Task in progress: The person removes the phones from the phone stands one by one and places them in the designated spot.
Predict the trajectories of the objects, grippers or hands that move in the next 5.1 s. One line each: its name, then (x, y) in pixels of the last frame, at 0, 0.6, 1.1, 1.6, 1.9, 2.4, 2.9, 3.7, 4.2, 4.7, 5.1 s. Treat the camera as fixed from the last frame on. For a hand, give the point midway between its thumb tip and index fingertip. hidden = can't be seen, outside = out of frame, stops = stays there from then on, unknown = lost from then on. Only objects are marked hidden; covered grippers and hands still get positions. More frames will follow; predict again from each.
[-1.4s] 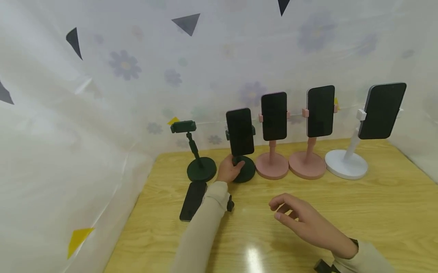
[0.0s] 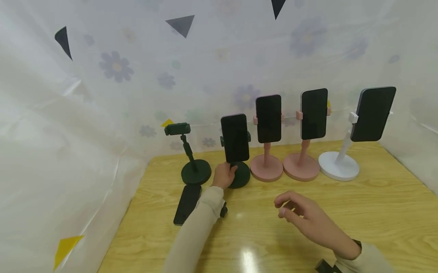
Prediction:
purple-edged smartphone: (235, 138) (243, 158) (255, 185) (249, 200) (248, 191) stops
dark green phone stand: (236, 166) (242, 190) (249, 218) (248, 232) (246, 226) (244, 225) stops
left hand: (238, 166) (244, 188) (244, 208) (242, 217) (240, 218) (239, 215) (218, 184) (236, 192) stops
right hand: (279, 207) (276, 204) (276, 199) (276, 195) (275, 196) (274, 195) (271, 181) (249, 176) (246, 175) stops

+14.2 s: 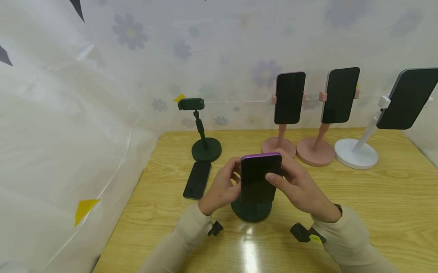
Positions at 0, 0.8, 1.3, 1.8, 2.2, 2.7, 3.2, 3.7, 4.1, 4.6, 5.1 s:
purple-edged smartphone: (260, 178) (260, 179) (260, 179) (261, 184) (255, 190) (270, 185) (297, 177) (300, 180) (301, 181) (299, 180) (296, 179)
dark green phone stand: (251, 208) (251, 208) (252, 208) (251, 212) (252, 213) (250, 197) (252, 190) (253, 191) (251, 187) (245, 167) (241, 153)
left hand: (251, 173) (256, 174) (258, 174) (257, 174) (259, 175) (257, 174) (261, 180) (261, 181) (258, 178) (251, 158) (246, 149)
right hand: (264, 170) (264, 170) (265, 171) (264, 175) (260, 183) (274, 175) (302, 167) (307, 170) (307, 170) (304, 168) (301, 168)

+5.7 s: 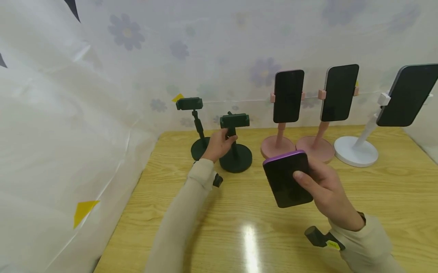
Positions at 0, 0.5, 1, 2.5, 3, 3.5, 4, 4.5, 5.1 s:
purple-edged smartphone: (289, 179) (285, 178) (288, 176) (284, 181) (275, 184) (262, 190) (256, 191) (245, 188) (236, 184)
left hand: (238, 137) (237, 131) (237, 128) (233, 183) (244, 193) (242, 197) (234, 199) (225, 203) (223, 205)
right hand: (293, 168) (289, 167) (290, 168) (281, 166) (274, 167) (262, 176) (257, 179) (248, 177) (244, 179)

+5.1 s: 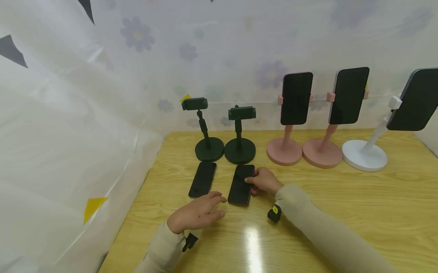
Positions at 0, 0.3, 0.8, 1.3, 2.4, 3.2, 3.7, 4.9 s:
left hand: (228, 206) (227, 207) (222, 204) (218, 202) (226, 200) (247, 193) (252, 198) (248, 205)
right hand: (250, 180) (248, 177) (247, 174) (248, 175) (253, 173) (286, 150) (294, 136) (282, 111)

